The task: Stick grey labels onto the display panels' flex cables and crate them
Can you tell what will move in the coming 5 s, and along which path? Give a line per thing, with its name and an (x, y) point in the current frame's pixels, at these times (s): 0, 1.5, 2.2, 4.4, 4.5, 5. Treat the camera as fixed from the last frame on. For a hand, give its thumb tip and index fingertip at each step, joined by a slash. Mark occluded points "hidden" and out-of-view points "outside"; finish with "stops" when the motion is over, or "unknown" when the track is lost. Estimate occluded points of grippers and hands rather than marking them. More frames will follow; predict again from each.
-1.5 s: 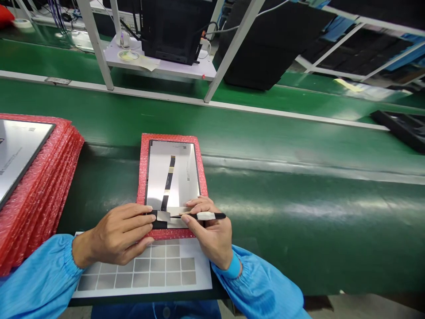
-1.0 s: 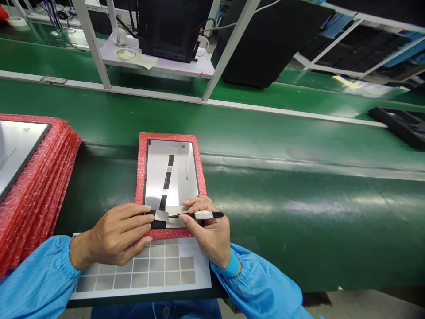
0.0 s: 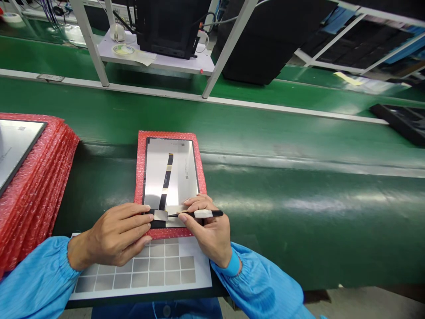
black tweezers with white band: (199, 214) (198, 212) (202, 210) hidden (214, 197) (209, 195)
grey label: (160, 215) (161, 215) hidden hidden (151, 205) (153, 205)
left hand: (146, 234)/(152, 227) (150, 241)/(160, 223) (150, 266)/(171, 224) (143, 186)/(134, 183) (143, 185)/(133, 184) (147, 182)/(135, 188)

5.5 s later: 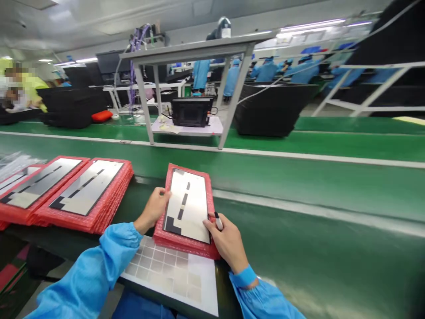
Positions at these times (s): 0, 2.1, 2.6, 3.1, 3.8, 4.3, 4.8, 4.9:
black tweezers with white band: (218, 222) hidden hidden outside (268, 312) (287, 313) (305, 314) (304, 315)
display panel on red bubble wrap: (188, 206) (84, 186) stops
grey label: (177, 223) (56, 201) (56, 201) (56, 201) (56, 201) (56, 201) (56, 201) hidden
left hand: (173, 193)/(170, 195) (167, 307)/(170, 272) (171, 308)/(171, 273) (174, 314)/(187, 286) (190, 318)/(195, 286) outside/(243, 306) outside/(247, 309) outside/(249, 309)

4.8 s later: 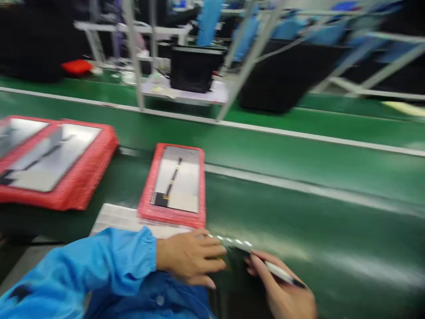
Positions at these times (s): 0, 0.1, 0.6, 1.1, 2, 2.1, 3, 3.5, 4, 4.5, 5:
black tweezers with white band: (276, 270) (275, 271) (277, 291) (276, 287) (272, 287) (272, 287) (273, 285) (274, 288) (278, 293) (273, 289) (272, 288)
left hand: (219, 295)/(226, 267) (217, 291)/(227, 266) (211, 296)/(232, 278) (214, 301)/(233, 276) (209, 298)/(232, 281) (210, 298)/(232, 282) (211, 296)/(237, 287) (211, 297)/(237, 287) (209, 293)/(230, 280) (212, 296)/(230, 279) (212, 296)/(230, 280)
right hand: (254, 258)/(252, 256) (255, 259)/(253, 256) (254, 277)/(251, 274) (254, 275)/(253, 273) (251, 276)/(249, 274) (251, 276)/(249, 274) (252, 279)/(250, 274) (252, 281)/(251, 275) (256, 281)/(254, 277) (252, 278)/(250, 275) (252, 278)/(249, 274)

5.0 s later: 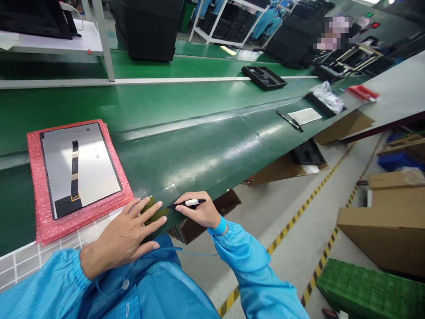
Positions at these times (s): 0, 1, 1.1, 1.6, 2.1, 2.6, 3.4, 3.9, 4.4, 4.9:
black tweezers with white band: (189, 203) (188, 203) (188, 203) (189, 202) (196, 193) (119, 173) (102, 176) stops
small yellow tape piece: hidden (164, 212) (164, 212) (164, 212) (158, 203) (87, 192) (75, 196) (74, 196) (74, 196) (78, 195)
left hand: (157, 243)/(166, 219) (157, 244)/(166, 219) (157, 244)/(166, 219) (157, 244)/(166, 219) (159, 245)/(168, 219) (64, 213)/(67, 209) (61, 210)/(62, 207) (61, 211)/(62, 207) (61, 211)/(63, 207) (66, 223)/(72, 205)
right hand: (177, 207)/(175, 205) (177, 206)/(176, 205) (176, 206)/(176, 205) (177, 206)/(176, 205) (179, 196)/(181, 195) (100, 181)/(110, 179) (84, 183)/(95, 182) stops

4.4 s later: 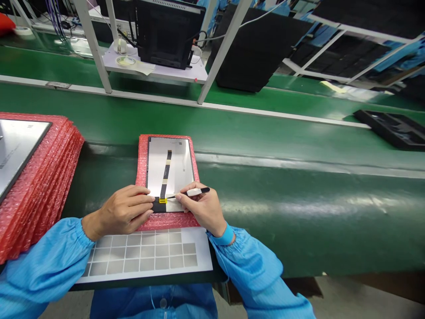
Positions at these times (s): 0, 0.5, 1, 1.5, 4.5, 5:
left hand: (149, 210)/(154, 207) (150, 222)/(160, 209) (154, 240)/(168, 210) (149, 249)/(166, 211) (138, 174)/(129, 183) (165, 267)/(155, 255)

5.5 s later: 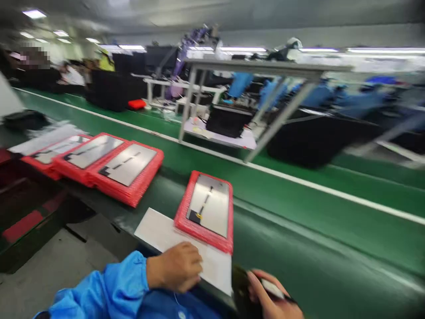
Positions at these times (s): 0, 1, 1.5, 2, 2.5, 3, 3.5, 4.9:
black tweezers with white band: (272, 290) (243, 279) (242, 278) (243, 278) (243, 280) (249, 284) (246, 286) (229, 226)
grey label: (214, 267) (214, 267) (214, 267) (214, 267) (214, 267) (214, 267) (212, 267) (201, 222)
left hand: (198, 283)/(193, 275) (207, 294)/(219, 276) (206, 293)/(219, 275) (207, 296)/(219, 276) (206, 295)/(219, 275) (204, 292)/(218, 277) (204, 293)/(218, 277) (191, 221)/(197, 217)
right hand: (248, 270)/(250, 272) (229, 270)/(228, 268) (229, 269)/(229, 269) (230, 269)/(229, 269) (229, 269)/(229, 270) (233, 272)/(233, 272) (231, 276)/(231, 276) (218, 221)/(222, 224)

